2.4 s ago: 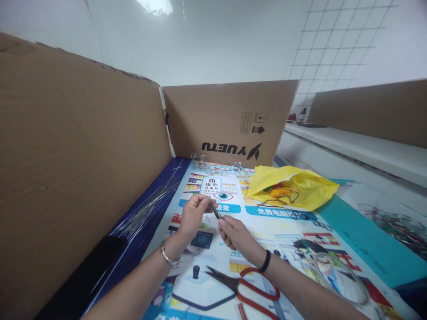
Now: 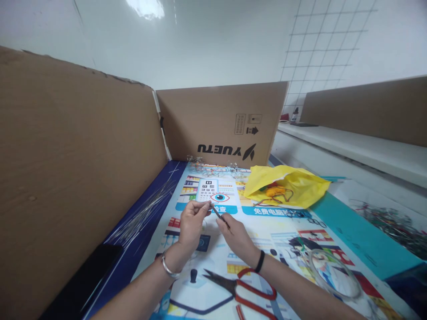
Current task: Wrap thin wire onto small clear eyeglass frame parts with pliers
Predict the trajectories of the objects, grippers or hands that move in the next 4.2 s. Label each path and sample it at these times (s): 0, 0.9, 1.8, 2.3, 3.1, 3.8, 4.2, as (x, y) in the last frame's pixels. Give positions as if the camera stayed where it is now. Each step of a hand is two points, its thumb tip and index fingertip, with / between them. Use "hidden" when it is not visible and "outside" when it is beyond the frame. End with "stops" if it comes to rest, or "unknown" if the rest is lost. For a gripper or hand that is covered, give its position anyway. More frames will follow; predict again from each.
left hand: (208, 205)/(206, 206) (205, 206)/(202, 205) (208, 203)/(202, 205) (207, 205)/(201, 206) (204, 208)/(202, 207) (210, 208)/(210, 210) (215, 213)/(213, 218)
right hand: (219, 220)/(222, 228) (220, 221)/(223, 226) (219, 221)/(222, 228) (219, 221)/(224, 228) (223, 221)/(226, 223) stops

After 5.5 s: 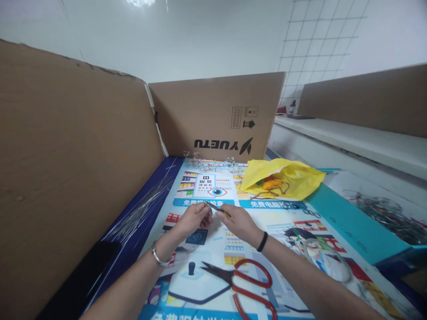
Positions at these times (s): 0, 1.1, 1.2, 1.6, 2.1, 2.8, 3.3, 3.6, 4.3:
small frame piece with thin silver wire: (209, 207) (200, 210) (200, 211) (200, 210) (201, 210) (206, 211) stops
left hand: (212, 207)/(211, 216) (198, 215)/(197, 213) (198, 214)/(198, 215) (196, 213)/(198, 215) (198, 212)/(199, 214) (206, 211)/(207, 214) stops

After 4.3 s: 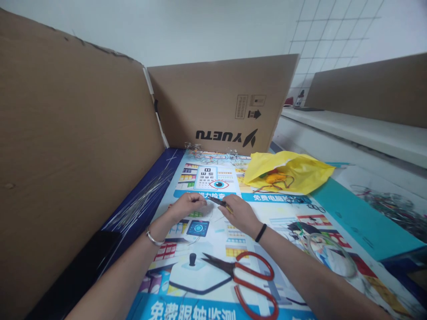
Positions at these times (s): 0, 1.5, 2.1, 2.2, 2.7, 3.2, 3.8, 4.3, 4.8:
right hand: (220, 207)/(223, 205) (222, 207)/(228, 204) (226, 203)/(229, 199) stops

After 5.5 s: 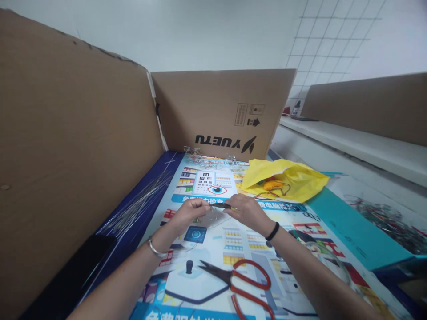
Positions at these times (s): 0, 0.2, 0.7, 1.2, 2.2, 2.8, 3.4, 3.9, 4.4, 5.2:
right hand: (225, 211)/(225, 205) (225, 211)/(225, 205) (230, 209)/(229, 206) (229, 210)/(229, 205) (224, 211)/(226, 207) (226, 210)/(229, 208) (226, 214)/(228, 210) (228, 213)/(230, 211) (224, 215)/(225, 212) (226, 215)/(230, 213)

